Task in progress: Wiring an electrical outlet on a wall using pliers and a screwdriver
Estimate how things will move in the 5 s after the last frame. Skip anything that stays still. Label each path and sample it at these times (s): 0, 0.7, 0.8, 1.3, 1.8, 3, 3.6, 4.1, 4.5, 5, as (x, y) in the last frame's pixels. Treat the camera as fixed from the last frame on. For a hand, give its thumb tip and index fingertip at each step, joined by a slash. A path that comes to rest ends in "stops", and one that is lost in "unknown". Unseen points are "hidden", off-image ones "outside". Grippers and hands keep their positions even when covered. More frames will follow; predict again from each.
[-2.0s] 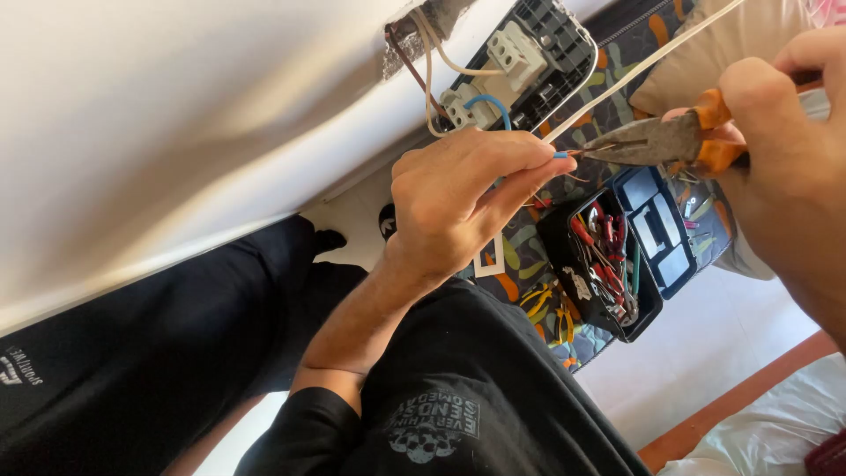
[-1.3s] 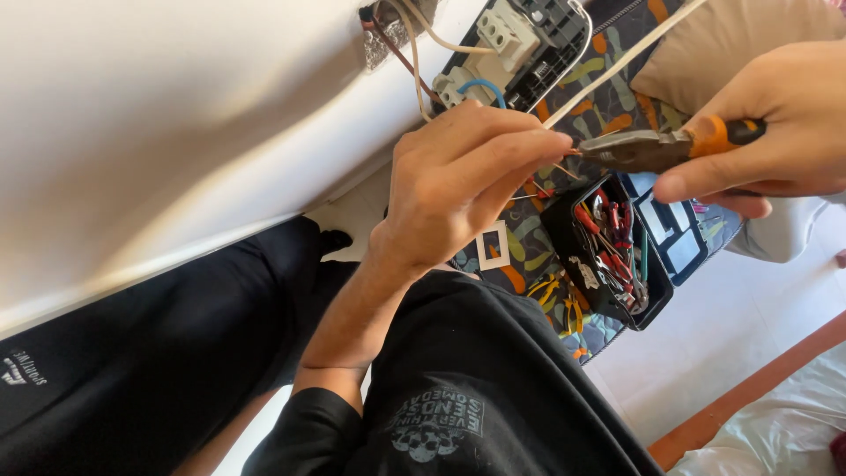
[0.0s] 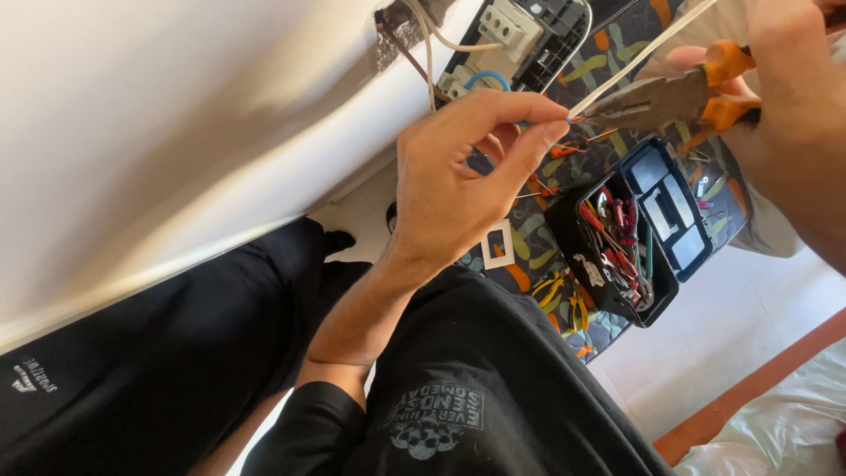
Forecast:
orange-handled pliers: (698, 95) (692, 155) (685, 161) (723, 92) (681, 103) (666, 103) (666, 130) (682, 106) (691, 98) (696, 96)
long white cable: (637, 61) (643, 57) (636, 57) (629, 63) (639, 67) (620, 70) (622, 73) (639, 79) (629, 85) (619, 81)
short blue wire: (500, 81) (520, 74) (517, 76) (488, 79) (491, 77) (488, 78) (500, 80) (481, 87) (478, 91) (481, 84)
left hand: (557, 127)/(556, 120) (570, 140)/(572, 121) (565, 140)/(570, 121) (546, 124)/(551, 107) (556, 130)/(555, 112) (546, 133)/(548, 111) (554, 137)/(556, 130) (554, 144)/(549, 136) (550, 148)/(545, 140) (558, 137)/(557, 123)
right hand: (685, 91)/(711, 50) (680, 179)/(734, 204) (688, 172)/(723, 216) (704, 127)/(754, 73) (715, 117)/(758, 67) (692, 127)/(725, 91) (646, 180)/(653, 163) (688, 111)/(734, 56) (692, 117)/(667, 84) (707, 123)/(719, 51)

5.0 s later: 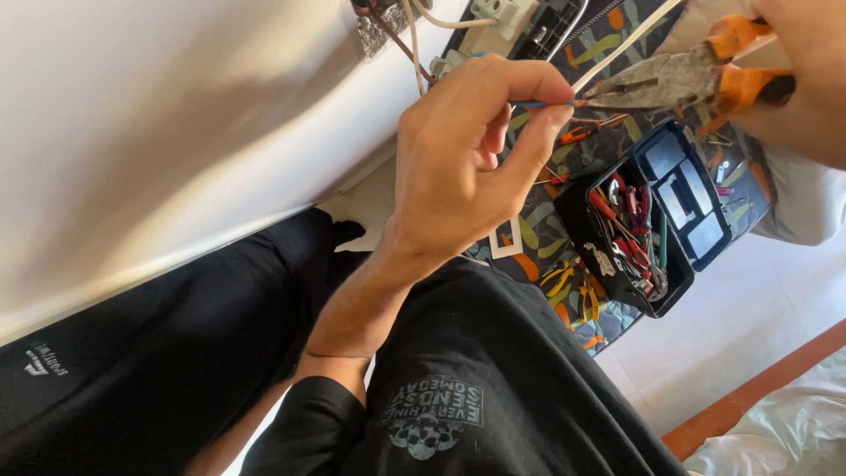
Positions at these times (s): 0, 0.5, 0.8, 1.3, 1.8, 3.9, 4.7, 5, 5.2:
orange-handled pliers: (714, 71) (727, 64) (724, 63) (725, 61) (720, 96) (739, 57) (728, 71) (786, 36) (822, 28)
long white cable: (627, 45) (656, 33) (678, 37) (692, 28) (643, 22) (687, 57) (630, 14) (670, 18) (660, 33)
short blue wire: (478, 56) (481, 64) (482, 69) (487, 65) (510, 65) (544, 112) (517, 59) (519, 45) (518, 52)
left hand: (561, 111)/(560, 95) (578, 107)/(577, 92) (568, 123)/(557, 111) (571, 122)/(566, 104) (585, 100)/(581, 96) (590, 124)/(587, 105) (603, 90)/(593, 85) (594, 83)/(594, 73) (594, 91)/(595, 81)
right hand: (726, 100)/(740, 22) (689, 116)/(702, 81) (784, 73)/outside (721, 74)/outside (701, 162)/(749, 146) (710, 61)/(780, 8) (703, 138)/(749, 116) (746, 94)/(738, 74) (681, 118)/(726, 69)

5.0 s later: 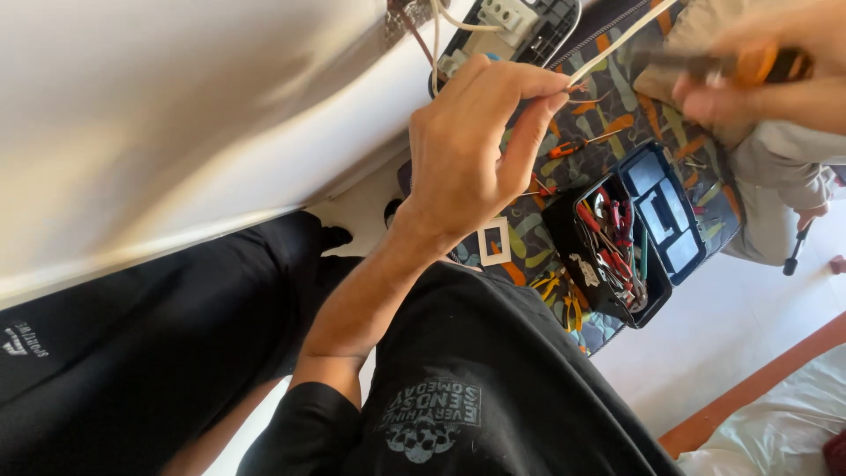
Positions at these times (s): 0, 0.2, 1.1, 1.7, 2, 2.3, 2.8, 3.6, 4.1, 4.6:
orange-handled pliers: (730, 66) (749, 57) (649, 52) (612, 155) (621, 76) (669, 81) (644, 145) (615, 175) (615, 146) (705, 58)
long white cable: (621, 40) (614, 52) (577, 75) (577, 99) (563, 79) (574, 85) (615, 57) (613, 64) (569, 104) (582, 89)
short blue wire: (492, 57) (491, 64) (496, 77) (497, 77) (496, 78) (489, 79) stops
left hand: (558, 95)/(557, 85) (558, 102)/(559, 93) (556, 119)/(552, 112) (554, 128)/(553, 112) (542, 133)/(554, 112) (547, 123)/(544, 111) (552, 121)/(549, 106) (544, 126)/(546, 110) (547, 132)/(553, 114) (551, 123)/(552, 111)
right hand: (697, 116)/(691, 98) (635, 131)/(672, 88) (593, 114)/(599, 107) (583, 145)/(594, 105) (584, 126)/(587, 119) (620, 87)/(629, 80) (607, 127)/(617, 103) (568, 129)/(578, 105) (587, 127)/(589, 98) (619, 97)/(623, 84)

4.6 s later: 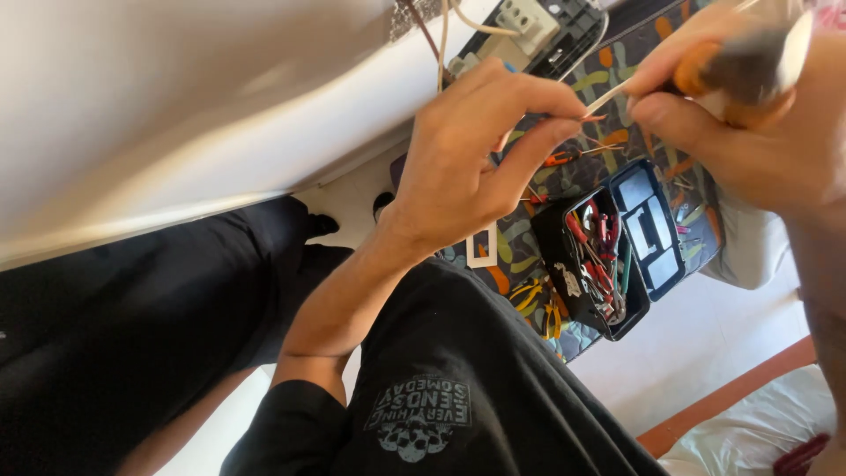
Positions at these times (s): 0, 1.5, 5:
orange-handled pliers: (743, 73) (709, 48) hidden
long white cable: (611, 93) (611, 75) (662, 55)
left hand: (572, 127)/(576, 114) (563, 113)/(564, 98) (602, 118)/(596, 111)
right hand: (644, 105)/(650, 91) (631, 89)/(641, 57) unknown

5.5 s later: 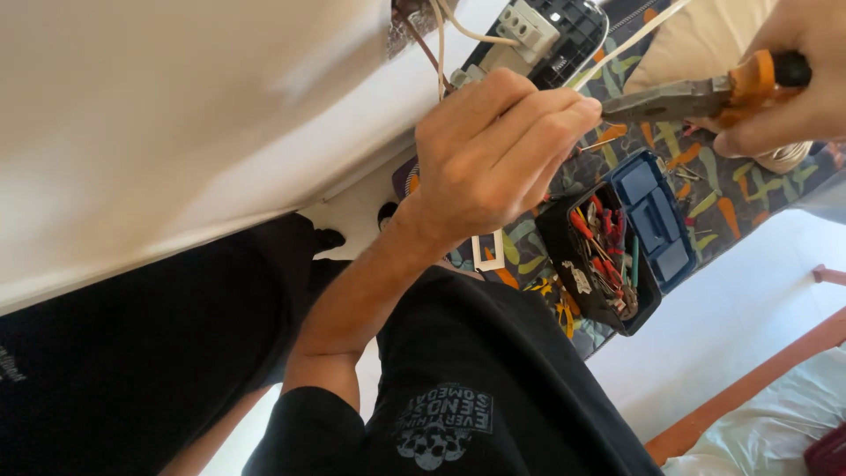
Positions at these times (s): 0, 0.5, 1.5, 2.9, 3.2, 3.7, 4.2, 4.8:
electrical outlet with black backing: (539, 45) (539, 45) (539, 45) (539, 45) outside outside outside outside
long white cable: (629, 42) (649, 16) outside outside outside outside outside outside
short blue wire: hidden (559, 78) (548, 9) (529, 58) (515, 63) (532, 43) (540, 55) (523, 60)
left hand: (589, 112)/(594, 101) (583, 87)/(584, 56) (568, 14)/outside (441, 93)/(426, 88) (464, 80)/(452, 43) (478, 89)/(446, 34) (495, 90)/(464, 18) (514, 99)/(470, 7)

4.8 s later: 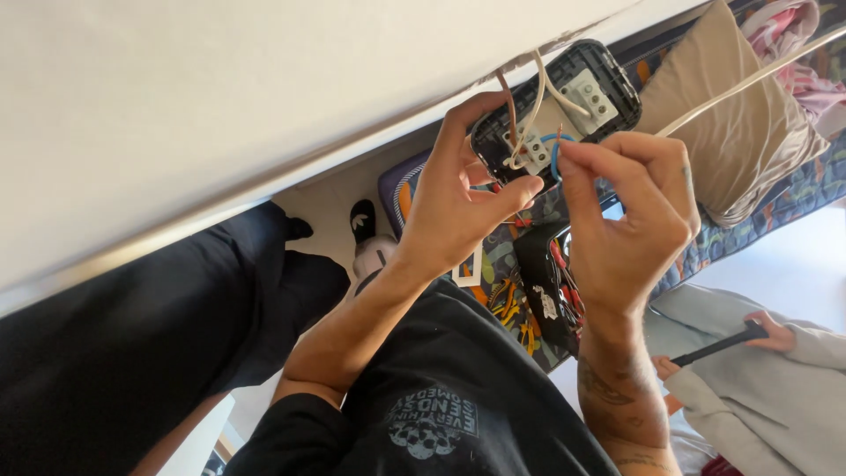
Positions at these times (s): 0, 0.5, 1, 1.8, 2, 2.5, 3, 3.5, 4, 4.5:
electrical outlet with black backing: (555, 116) (549, 120) (548, 163) (518, 173) (526, 174) (552, 150) (587, 126) (598, 112) (624, 129) (611, 136)
long white cable: (690, 116) (702, 96) hidden hidden hidden hidden (700, 126) (710, 106) (695, 94) (735, 71)
short blue wire: (555, 161) (578, 143) (588, 144) (577, 146) (574, 146) (567, 147) (568, 146) (570, 128) (562, 137) (531, 126)
left hand: (537, 187)/(505, 96) (549, 184)/(500, 102) (554, 184)/(510, 113) (552, 171)/(527, 138) (560, 181)/(517, 119) (557, 178)/(499, 107) (549, 172)/(500, 98) (542, 158)/(491, 97) (540, 155)/(515, 102) (485, 123)/(553, 108)
right hand: (564, 155)/(580, 145) (599, 139)/(597, 128) (607, 129)/(614, 135) (594, 137)/(612, 164) (594, 137)/(617, 161) (582, 126)/(614, 131) (586, 133)/(607, 141) (587, 126)/(620, 126) (686, 119)/(729, 95) (693, 102)/(762, 46)

